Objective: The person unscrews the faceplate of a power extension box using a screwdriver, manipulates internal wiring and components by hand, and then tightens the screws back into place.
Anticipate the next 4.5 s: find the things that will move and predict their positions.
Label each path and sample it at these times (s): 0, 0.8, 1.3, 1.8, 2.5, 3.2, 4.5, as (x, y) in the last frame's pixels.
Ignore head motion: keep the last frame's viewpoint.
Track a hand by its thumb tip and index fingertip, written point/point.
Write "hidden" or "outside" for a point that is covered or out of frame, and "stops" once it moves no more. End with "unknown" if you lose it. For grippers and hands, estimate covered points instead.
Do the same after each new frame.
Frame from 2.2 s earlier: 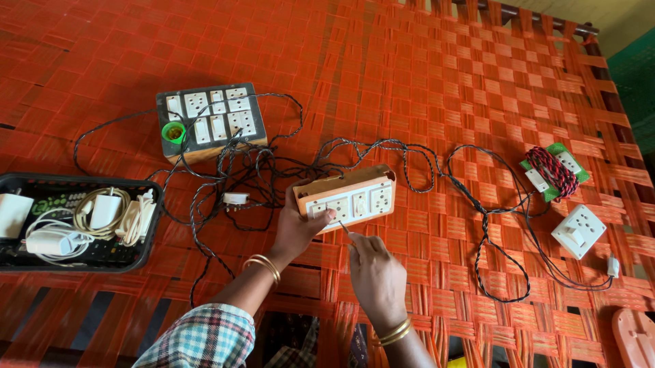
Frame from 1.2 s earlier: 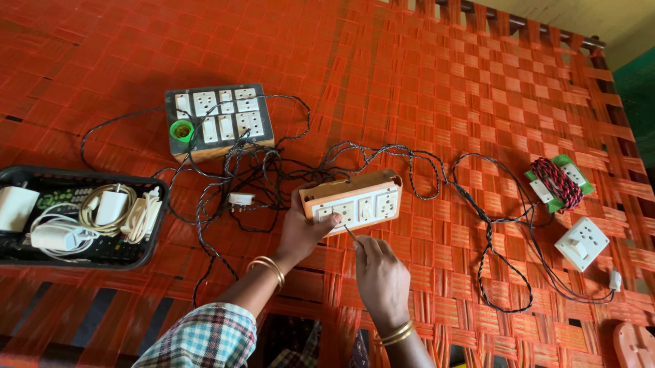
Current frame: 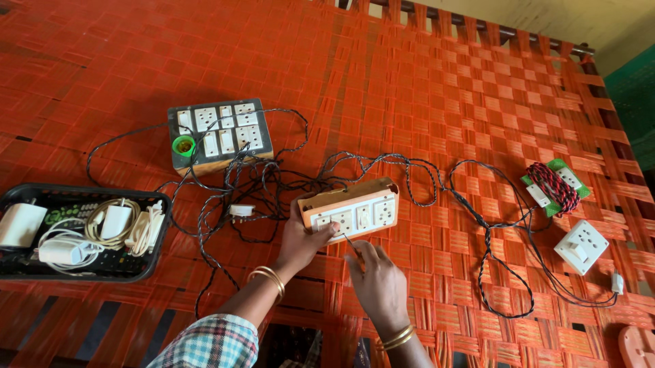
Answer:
small orange-handled screwdriver: (355, 251) (354, 247) (356, 252) (355, 251) (357, 254) (366, 239) (361, 254)
left hand: (338, 224)/(315, 197) (337, 225)/(315, 196) (338, 225)/(314, 197) (333, 221)/(314, 200) (317, 203)/(311, 195) (334, 220)/(297, 187) (333, 216)/(297, 189)
right hand: (350, 256)/(358, 248) (355, 254)/(357, 247) (353, 258)/(356, 244) (355, 255)/(357, 247) (353, 261)/(356, 243) (370, 250)/(369, 236) (359, 258)/(360, 246)

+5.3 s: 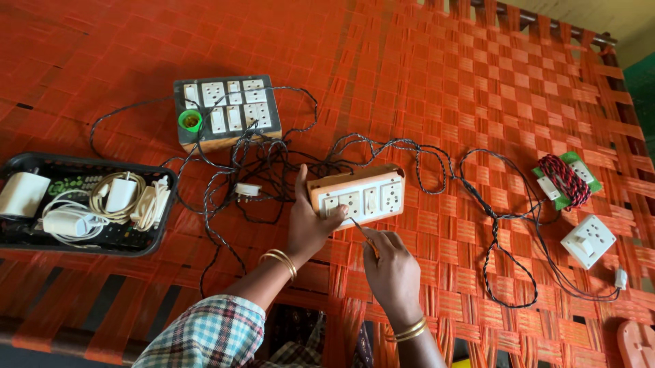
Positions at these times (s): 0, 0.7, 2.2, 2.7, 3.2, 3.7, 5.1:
left hand: (344, 208)/(300, 167) (342, 211)/(301, 169) (346, 216)/(313, 173) stops
right hand: (366, 244)/(367, 229) (372, 251)/(366, 233) (358, 246)/(370, 243) (362, 240)/(369, 240) (358, 243)/(367, 243) (364, 240)/(368, 235) (361, 241)/(368, 234)

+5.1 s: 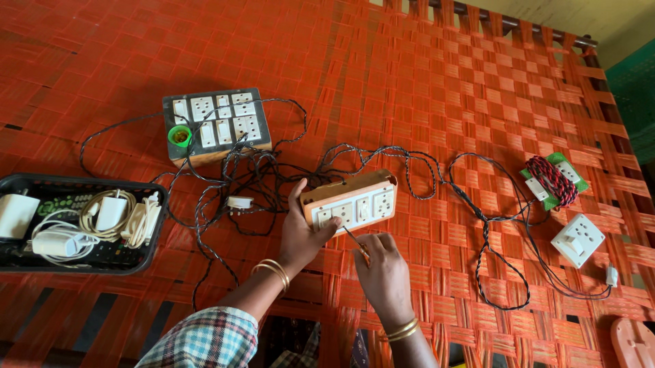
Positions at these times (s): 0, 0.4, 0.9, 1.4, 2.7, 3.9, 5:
small orange-handled screwdriver: (358, 244) (360, 247) (355, 240) (360, 250) (357, 244) (349, 235) (339, 229)
right hand: (356, 248)/(362, 240) (354, 249)/(363, 241) (356, 241)/(359, 246) (360, 256)/(360, 240) (362, 259)/(362, 244) (351, 237)/(355, 237) (348, 238)/(348, 243)

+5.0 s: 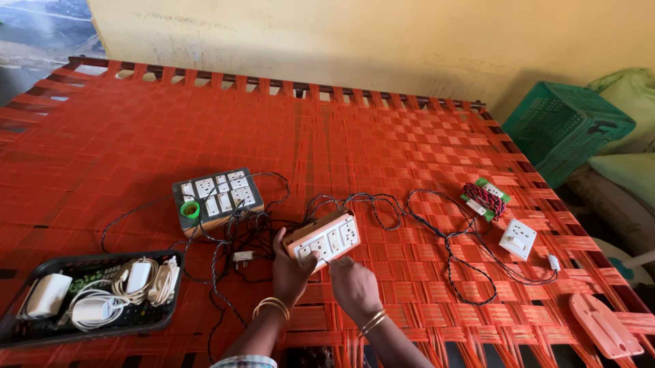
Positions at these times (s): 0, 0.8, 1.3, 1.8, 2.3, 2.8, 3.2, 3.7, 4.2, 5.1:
right hand: (338, 268)/(339, 274) (334, 277)/(334, 270) (333, 276)/(335, 266) (335, 259)/(334, 254) (335, 281)/(331, 259) (335, 281)/(328, 267) (344, 282)/(337, 264) (338, 279)/(331, 263) (338, 284)/(329, 265) (332, 277)/(333, 268)

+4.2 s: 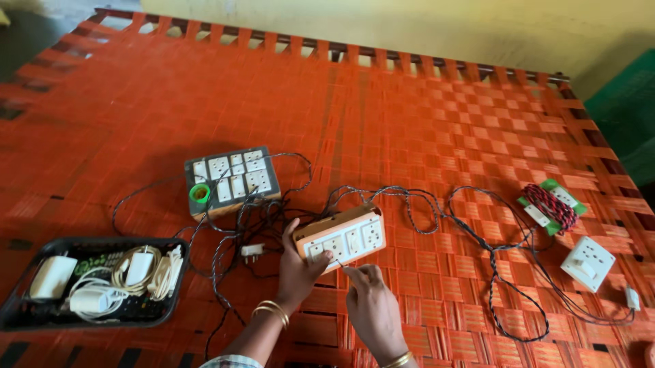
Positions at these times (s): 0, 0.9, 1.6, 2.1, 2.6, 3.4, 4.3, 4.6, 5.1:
small orange-handled screwdriver: (346, 271) (348, 270) (353, 269) (355, 269) (351, 264) (363, 268) (355, 269) stops
right hand: (356, 289)/(348, 266) (350, 280)/(353, 270) (352, 279)/(359, 267) (353, 273)/(358, 265) (352, 268)/(360, 267) (363, 271)/(368, 267) (360, 276)/(362, 265) (360, 275)/(360, 264) (354, 273)/(358, 270)

